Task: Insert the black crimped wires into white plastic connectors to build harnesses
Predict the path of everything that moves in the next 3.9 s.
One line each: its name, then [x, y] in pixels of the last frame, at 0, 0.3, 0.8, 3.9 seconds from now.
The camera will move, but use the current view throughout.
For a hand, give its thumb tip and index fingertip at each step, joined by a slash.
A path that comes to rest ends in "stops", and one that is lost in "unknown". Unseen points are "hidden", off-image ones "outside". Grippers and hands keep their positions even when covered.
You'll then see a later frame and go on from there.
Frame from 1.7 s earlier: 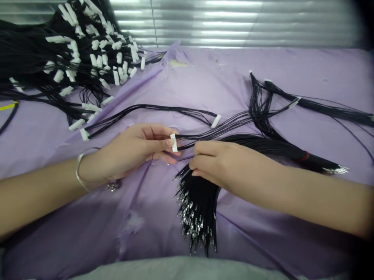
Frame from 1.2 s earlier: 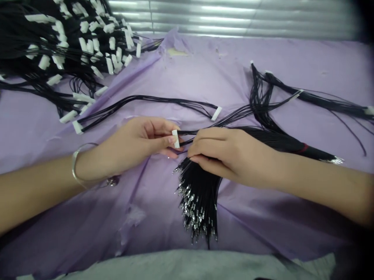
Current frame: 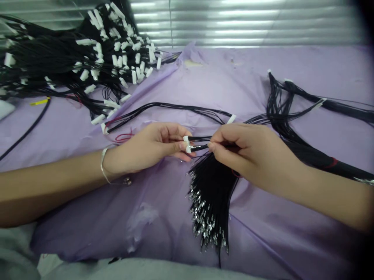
left hand: [193, 147]/[197, 147] [193, 147]/[198, 147] [197, 144]/[195, 148] [160, 106]/[159, 107]

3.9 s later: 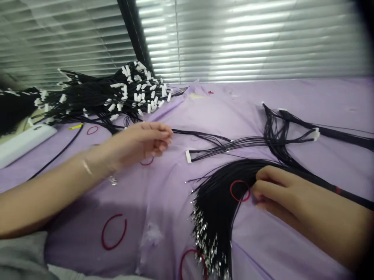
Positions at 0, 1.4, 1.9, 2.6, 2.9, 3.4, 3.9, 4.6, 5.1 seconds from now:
broken red rubber band: [114, 232] hidden hidden [134, 187] [138, 186] stops
red rubber band: [193, 265] hidden hidden [279, 201] [270, 202] [282, 209] [247, 191] hidden hidden
red rubber band: hidden [264, 196] [264, 196] [264, 196] [264, 196] [264, 196] [251, 193] hidden hidden
looped red rubber bands: [146, 161] [146, 161] [146, 161] [147, 161] [147, 160] [141, 166] [220, 184] [201, 178] [207, 180]

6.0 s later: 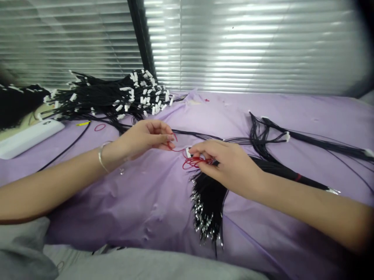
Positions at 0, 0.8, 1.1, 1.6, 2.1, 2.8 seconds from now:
left hand: [177, 142]/[174, 140] [185, 151]/[161, 161] unknown
right hand: [199, 162]/[190, 156] [192, 179]/[181, 161] [193, 172]/[187, 166] [188, 181]/[186, 186] [192, 166]/[193, 168] [198, 155]/[199, 157]

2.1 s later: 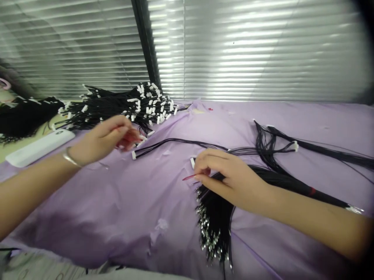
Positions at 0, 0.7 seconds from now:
left hand: [132, 131]/[135, 133] [216, 148]/[211, 157]
right hand: [198, 177]/[199, 180] [203, 165]/[204, 167]

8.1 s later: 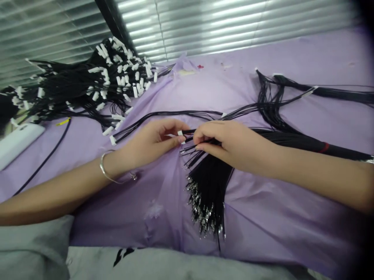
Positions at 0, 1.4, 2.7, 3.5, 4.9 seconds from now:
black wire harness with white connectors: [245, 110] [248, 115] [251, 118] stops
black crimped wire: [193, 149] [193, 141] stops
right hand: [197, 147]/[197, 149] [198, 142]/[198, 148] [204, 140]/[204, 147] stops

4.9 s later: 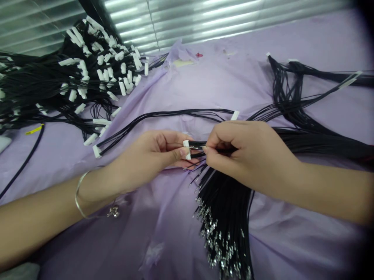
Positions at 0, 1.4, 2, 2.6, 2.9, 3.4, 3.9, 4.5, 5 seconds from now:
black wire harness with white connectors: [264, 113] [265, 114] [262, 113] [254, 112] [273, 104] [269, 108] [280, 98] [261, 108] [309, 145]
black crimped wire: [202, 149] [198, 151] [197, 152] [193, 155] hidden hidden hidden hidden hidden
left hand: [195, 152]/[202, 149] [194, 154]/[204, 149] [195, 154]/[202, 151] [194, 156]/[204, 152] [193, 159]/[202, 157] [192, 169]/[197, 169] [192, 143]/[192, 139] [188, 135]/[188, 133] [197, 205]/[201, 206]
right hand: [210, 150]/[215, 157] [202, 151]/[203, 158] [206, 152]/[208, 161] [203, 153]/[199, 159] [202, 156]/[201, 164] [203, 159]/[200, 174] [218, 146]/[207, 147] [213, 178]/[208, 176] [305, 279]/[254, 266]

